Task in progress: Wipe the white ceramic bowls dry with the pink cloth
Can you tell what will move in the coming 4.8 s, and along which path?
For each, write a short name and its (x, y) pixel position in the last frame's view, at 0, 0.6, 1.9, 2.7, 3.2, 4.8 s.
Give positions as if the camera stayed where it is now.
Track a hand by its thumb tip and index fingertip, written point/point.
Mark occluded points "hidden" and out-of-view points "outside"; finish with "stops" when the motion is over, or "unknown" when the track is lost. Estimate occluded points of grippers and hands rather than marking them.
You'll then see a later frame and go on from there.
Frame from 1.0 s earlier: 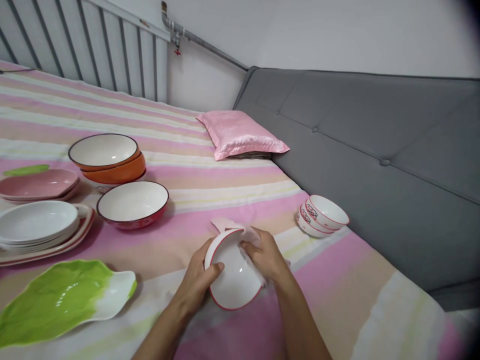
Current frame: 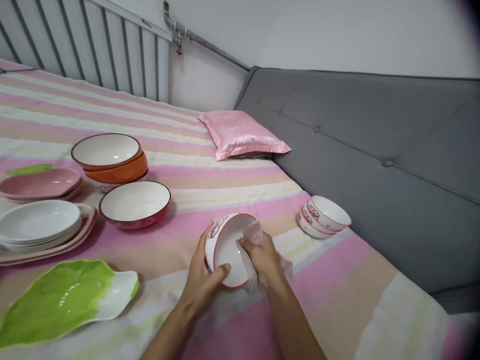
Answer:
white bowl with red rim: (231, 250) (240, 280) (239, 261) (238, 257) (225, 245) (235, 250)
pink cloth: (257, 252) (235, 234) (240, 246) (234, 245) (219, 229) hidden
left hand: (228, 259)/(217, 224) (235, 265)/(240, 242) (239, 271)/(237, 240) (239, 270)/(234, 244) (219, 252)/(223, 242) (234, 266)/(224, 232)
right hand: (239, 238)/(240, 235) (250, 248)/(233, 237) (246, 229)/(236, 223) (238, 239)/(230, 224) (212, 255)/(198, 237) unknown

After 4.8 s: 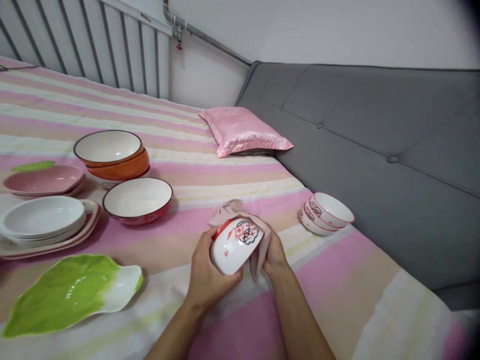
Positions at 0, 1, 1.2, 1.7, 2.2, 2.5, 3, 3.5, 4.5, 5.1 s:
white bowl with red rim: (236, 245) (223, 247) (218, 244) (215, 232) (225, 229) (234, 258) (237, 277) (215, 248) (222, 243) (226, 230)
pink cloth: hidden (244, 241) (241, 246) (234, 246) (241, 247) (245, 236) (232, 227) (236, 257) (240, 231) (242, 251)
left hand: (236, 261)/(226, 228) (205, 243)/(209, 232) (199, 238)/(203, 229) (192, 231)/(202, 220) (222, 241)/(210, 225) (221, 239)/(225, 227) (223, 258)/(223, 238) (205, 254)/(183, 232) (207, 239)/(215, 237) unknown

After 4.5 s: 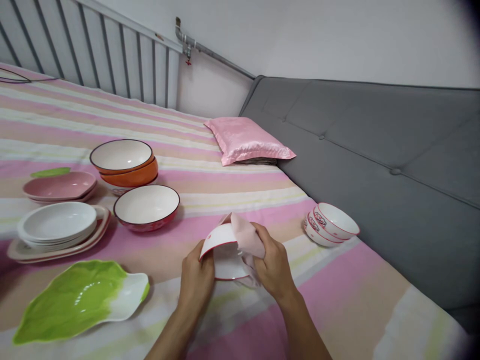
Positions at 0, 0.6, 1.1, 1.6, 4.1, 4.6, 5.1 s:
white bowl with red rim: (229, 252) (233, 239) (256, 228) (236, 247) (259, 302) (241, 262) (259, 250)
pink cloth: (247, 240) (249, 261) (258, 258) (261, 246) (237, 241) (216, 250) (230, 244)
right hand: (255, 253)/(245, 227) (248, 242)/(245, 224) (265, 231)/(262, 227) (260, 247)/(254, 223) (258, 238)/(239, 246) (256, 231)/(234, 246) unknown

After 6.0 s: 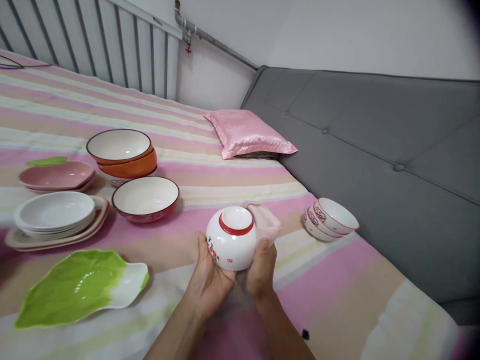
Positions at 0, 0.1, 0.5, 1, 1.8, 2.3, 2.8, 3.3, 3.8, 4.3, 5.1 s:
white bowl with red rim: (232, 238) (229, 234) (221, 233) (232, 232) (238, 243) (231, 279) (240, 245) (235, 247) (237, 258) (241, 262) (236, 262)
pink cloth: (256, 227) (260, 226) (224, 223) (246, 238) (263, 261) (244, 237) (255, 289) (253, 294) (255, 298) (249, 235) (235, 231)
left hand: (205, 230)/(227, 221) (203, 228)/(226, 220) (209, 230)/(234, 220) (228, 235)/(235, 226) (207, 228)/(222, 221) (225, 238)/(235, 238) (237, 240)/(236, 225) (203, 224)/(228, 221) (218, 225)/(233, 231) unknown

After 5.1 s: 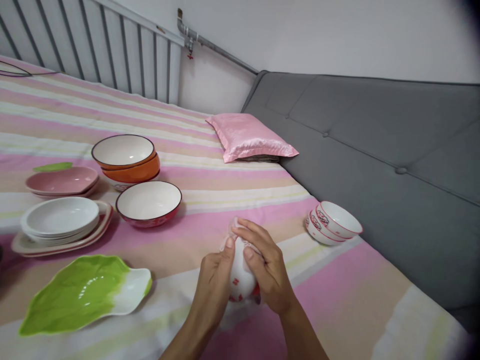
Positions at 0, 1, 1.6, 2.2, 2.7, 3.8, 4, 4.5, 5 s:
white bowl with red rim: (241, 268) (232, 249) (227, 245) (245, 262) (258, 273) (234, 244) (242, 247) (263, 281) (254, 272)
pink cloth: (239, 236) (262, 237) (241, 238) (257, 260) (271, 236) (250, 239) (239, 239) (243, 242) (279, 239)
left hand: (241, 239)/(238, 280) (202, 232)/(226, 225) (213, 232)/(232, 230) (260, 265)/(249, 303) unknown
right hand: (247, 247)/(234, 230) (267, 239)/(258, 220) (232, 263)/(229, 233) (265, 244)/(248, 222) (278, 230)/(257, 220) (233, 269)/(226, 239) (245, 265)/(239, 231) (271, 234)/(253, 226) (278, 227)/(255, 219)

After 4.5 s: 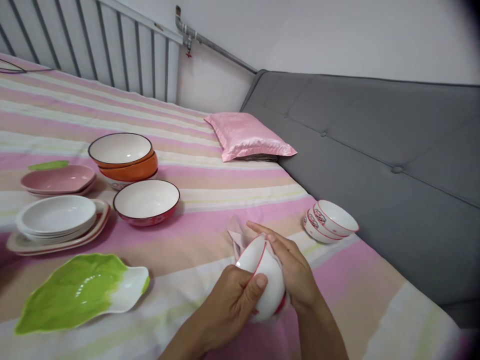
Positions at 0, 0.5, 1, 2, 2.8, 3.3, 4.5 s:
white bowl with red rim: (259, 278) (251, 269) (234, 255) (221, 248) (220, 248) (219, 248) (215, 246)
pink cloth: (240, 240) (276, 237) (256, 297) (261, 265) (251, 287) stops
left hand: (267, 270)/(257, 318) (219, 232)/(246, 233) (201, 235)/(228, 227) (192, 229)/(216, 223) (198, 227)/(218, 221) (194, 228)/(219, 221) (188, 228)/(212, 220)
right hand: (268, 232)/(250, 224) (275, 225)/(252, 218) (269, 229)/(262, 223) (272, 224)/(270, 223) (244, 242)/(236, 228) (241, 253)/(236, 249) (245, 252)/(228, 235)

